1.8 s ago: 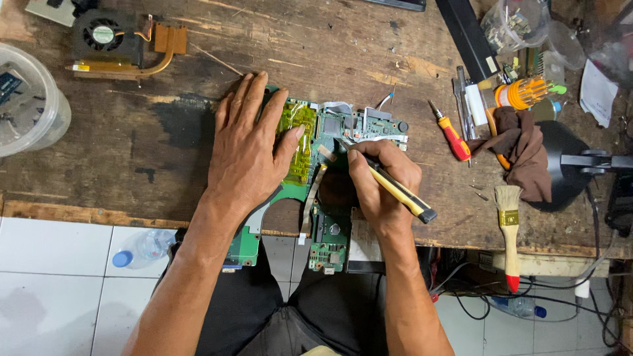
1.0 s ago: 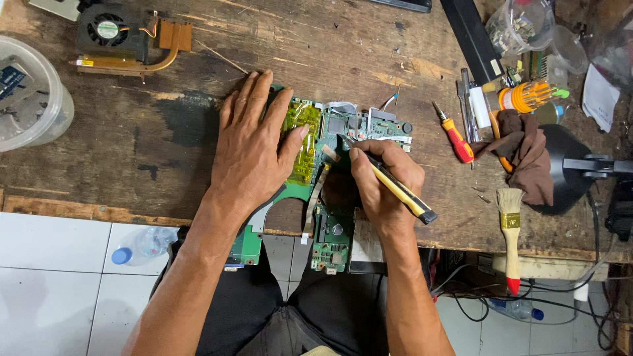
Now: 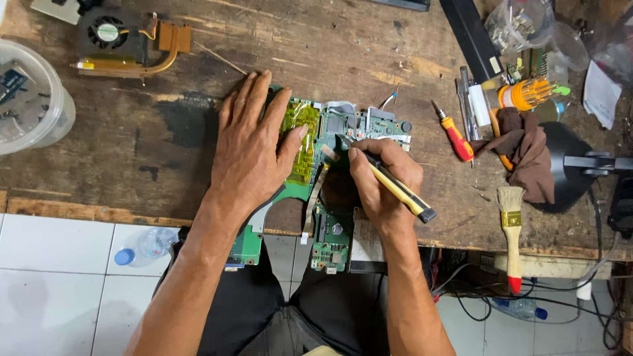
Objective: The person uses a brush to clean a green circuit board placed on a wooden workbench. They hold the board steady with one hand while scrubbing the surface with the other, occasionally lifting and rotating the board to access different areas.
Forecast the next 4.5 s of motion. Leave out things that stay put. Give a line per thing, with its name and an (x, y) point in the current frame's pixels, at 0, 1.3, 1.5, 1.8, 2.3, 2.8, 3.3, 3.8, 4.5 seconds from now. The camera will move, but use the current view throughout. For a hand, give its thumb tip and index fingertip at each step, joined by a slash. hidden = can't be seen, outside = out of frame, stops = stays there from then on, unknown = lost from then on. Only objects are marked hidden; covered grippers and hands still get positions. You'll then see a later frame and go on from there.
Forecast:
right hand: (355, 153)/(353, 150) (357, 152)/(354, 150) (359, 153)/(355, 155) (359, 154)/(357, 156) (365, 141)/(359, 142) stops

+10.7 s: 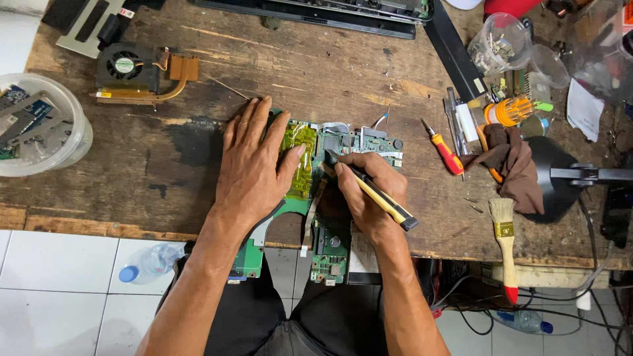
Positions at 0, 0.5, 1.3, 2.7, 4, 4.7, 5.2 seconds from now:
right hand: (341, 163)/(340, 162) (344, 164)/(341, 167) (347, 163)/(344, 166) (351, 162)/(346, 165) stops

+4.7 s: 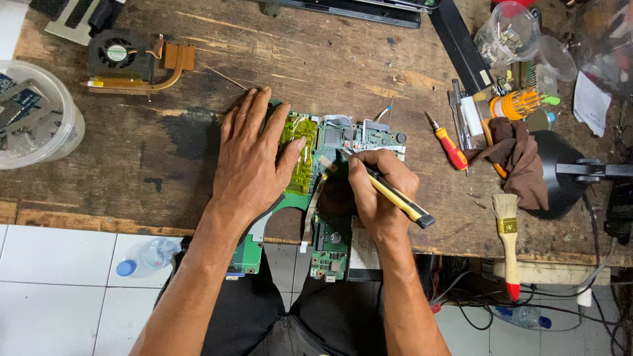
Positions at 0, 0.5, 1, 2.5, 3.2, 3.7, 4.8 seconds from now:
yellow and black utility knife: (388, 189) (387, 188) (388, 188) (387, 186) (385, 189) (396, 178) (396, 155)
right hand: (357, 158)/(353, 162) (357, 155)/(353, 158) (357, 156)/(353, 159) (355, 155)/(351, 159) (352, 158)/(349, 161) (358, 152)/(365, 143) (349, 143)/(355, 141)

